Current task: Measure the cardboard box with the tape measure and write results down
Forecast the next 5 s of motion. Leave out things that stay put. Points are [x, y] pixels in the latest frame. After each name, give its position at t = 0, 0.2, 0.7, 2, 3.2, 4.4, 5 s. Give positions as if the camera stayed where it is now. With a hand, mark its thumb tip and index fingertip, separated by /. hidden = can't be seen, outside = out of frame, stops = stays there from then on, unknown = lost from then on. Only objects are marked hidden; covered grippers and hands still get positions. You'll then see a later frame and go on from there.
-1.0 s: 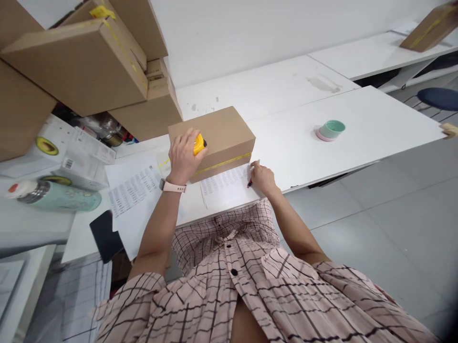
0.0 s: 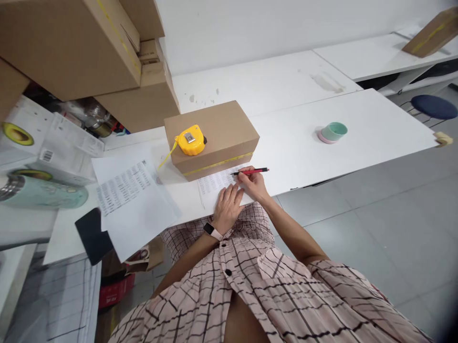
red and black pen: [250, 171] [252, 173] [251, 176] [254, 175] [253, 174] [253, 173] [263, 177]
right hand: [240, 174]/[241, 174] [238, 175]/[244, 177] [240, 177]/[245, 180] [241, 175]/[246, 176] [241, 177]/[247, 180] [242, 176]/[247, 178] [254, 170]/[255, 170]

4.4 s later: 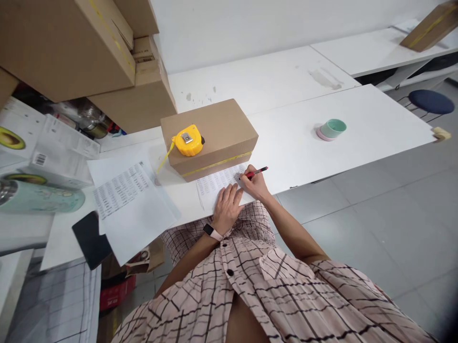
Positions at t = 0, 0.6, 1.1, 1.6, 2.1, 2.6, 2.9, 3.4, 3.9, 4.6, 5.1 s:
yellow tape measure: [189, 141] [189, 141] [190, 141] [220, 179] [138, 147] [152, 141] [151, 142] [235, 193] [232, 183] [170, 177] [164, 150]
cardboard box with yellow tape stripe: [210, 139] [210, 139] [210, 139] [210, 139] [210, 139] [210, 139] [210, 139] [210, 139] [210, 139] [208, 143] [200, 129]
red and black pen: [253, 173] [263, 178] [264, 187] stops
left hand: [244, 205]/[242, 189] [244, 205]/[242, 190] [203, 149]/[185, 130] [233, 188]/[218, 160] [126, 139]/[129, 141] [144, 131]/[145, 135] [142, 132]/[144, 134] [240, 198]/[240, 184] [235, 178]/[238, 175] [171, 173]/[164, 168] [175, 149]/[161, 139]
right hand: [241, 176]/[247, 178] [253, 169]/[254, 169] [266, 173]/[257, 163] [249, 170]/[235, 170] [252, 106]/[257, 107] [239, 115]/[244, 122] [240, 115]/[249, 122] [204, 102]/[206, 108] [202, 106]/[209, 114] [249, 119]/[241, 118] [219, 83]/[219, 95]

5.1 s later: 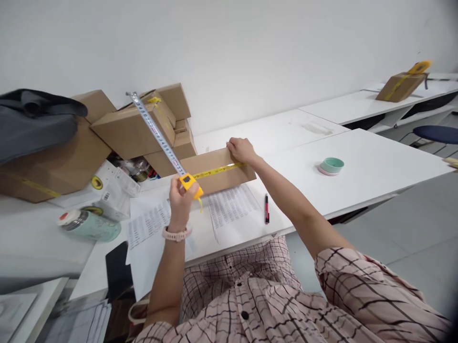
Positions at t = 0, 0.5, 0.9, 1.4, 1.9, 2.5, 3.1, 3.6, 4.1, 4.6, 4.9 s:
yellow tape measure: [190, 186] [236, 218] [238, 221] [236, 226] [232, 260] [244, 256] [208, 179] stops
cardboard box with yellow tape stripe: [217, 171] [215, 168] [214, 169] [214, 170] [221, 183] stops
red and black pen: [267, 209] [267, 209] [267, 209] [267, 209] [267, 209] [267, 209] [267, 201] [287, 210] [264, 202] stops
left hand: [199, 184]/[190, 178] [243, 218]/[237, 210] [245, 222]/[238, 213] [243, 231]/[235, 216] [242, 273]/[233, 245] [253, 274]/[234, 234] [214, 184]/[209, 169] [260, 240]/[259, 224] [259, 238]/[256, 219] stops
right hand: [230, 142]/[230, 148] [225, 138]/[223, 142] [217, 143]/[226, 148] [219, 141]/[226, 148] [242, 182]/[240, 180] [251, 222]/[248, 225] [266, 206]/[266, 201] [280, 209]/[281, 207] [249, 205]/[253, 207] stops

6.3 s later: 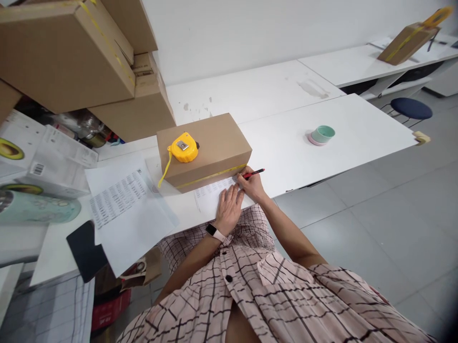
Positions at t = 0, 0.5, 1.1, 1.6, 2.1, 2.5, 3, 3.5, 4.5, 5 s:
yellow tape measure: [184, 148] [184, 148] [184, 148] [184, 148] [184, 148] [186, 147] [206, 179] [193, 177] [139, 154] [139, 150]
red and black pen: [251, 174] [251, 174] [251, 174] [252, 173] [266, 178] [263, 187] stops
left hand: [240, 206]/[242, 190] [241, 206]/[242, 190] [241, 206]/[242, 190] [241, 206]/[242, 190] [243, 205]/[242, 190] [196, 156]/[181, 136] [216, 184]/[204, 162] [192, 180]/[186, 160] [133, 147]/[136, 148] [133, 143]/[141, 145]
right hand: [238, 175]/[244, 179] [239, 175]/[244, 179] [239, 175]/[245, 179] [240, 176]/[245, 179] [259, 171]/[257, 169] [267, 169]/[260, 162] [243, 164]/[233, 161] [236, 154]/[232, 155] [231, 131]/[234, 134] [232, 132]/[236, 134]

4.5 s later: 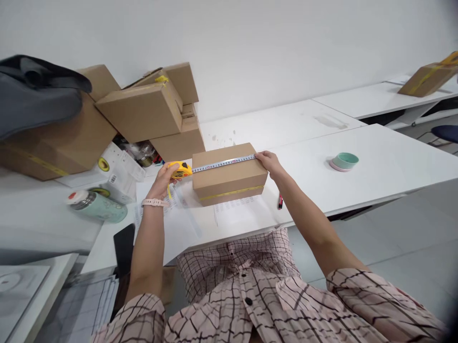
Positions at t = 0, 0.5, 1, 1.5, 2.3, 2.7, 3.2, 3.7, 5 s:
yellow tape measure: [180, 171] [181, 167] [202, 203] [242, 211] [192, 214] [193, 214] [185, 173] [244, 216] [221, 222]
cardboard box with yellow tape stripe: [229, 173] [229, 173] [229, 173] [229, 173] [229, 173] [232, 177] [227, 162] [224, 161] [223, 166]
left hand: [180, 165]/[180, 166] [180, 161]/[183, 164] [208, 206]/[206, 188] [242, 198]/[247, 196] [198, 217]/[189, 199] [197, 213]/[189, 202] [192, 173]/[184, 164] [251, 214]/[245, 206] [230, 231]/[218, 208]
right hand: [254, 155]/[256, 158] [254, 156]/[258, 158] [261, 142]/[262, 145] [226, 145]/[227, 150] [264, 145]/[261, 150] [272, 167]/[261, 164] [248, 133]/[245, 136] [242, 131]/[239, 139] [234, 133]/[240, 139]

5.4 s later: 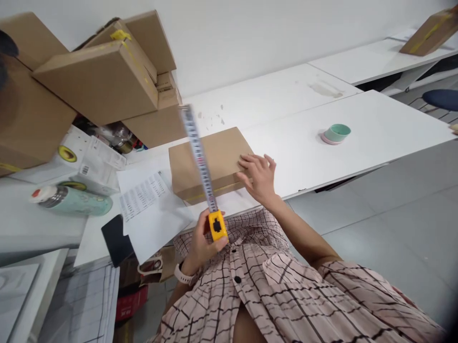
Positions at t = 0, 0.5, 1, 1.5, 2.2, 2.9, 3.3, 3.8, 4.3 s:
yellow tape measure: [217, 226] [234, 226] [197, 169] [204, 155] [204, 139] stops
cardboard box with yellow tape stripe: [210, 164] [216, 161] [216, 161] [217, 156] [214, 144] stops
red and black pen: [274, 178] [274, 178] [274, 178] [274, 178] [278, 162] [267, 161] [263, 163] [260, 164] [259, 166]
left hand: [227, 236]/[217, 211] [243, 240]/[225, 203] [211, 184]/[202, 164] [220, 176]/[214, 152] [254, 212]/[250, 192] [253, 205]/[257, 189] stops
right hand: [240, 169]/[241, 163] [264, 179]/[254, 187] [230, 211]/[226, 200] [228, 210]/[224, 200] [264, 172]/[268, 173] [256, 169]/[256, 173] [250, 170]/[252, 176] [249, 174]/[256, 178] [249, 175]/[255, 179]

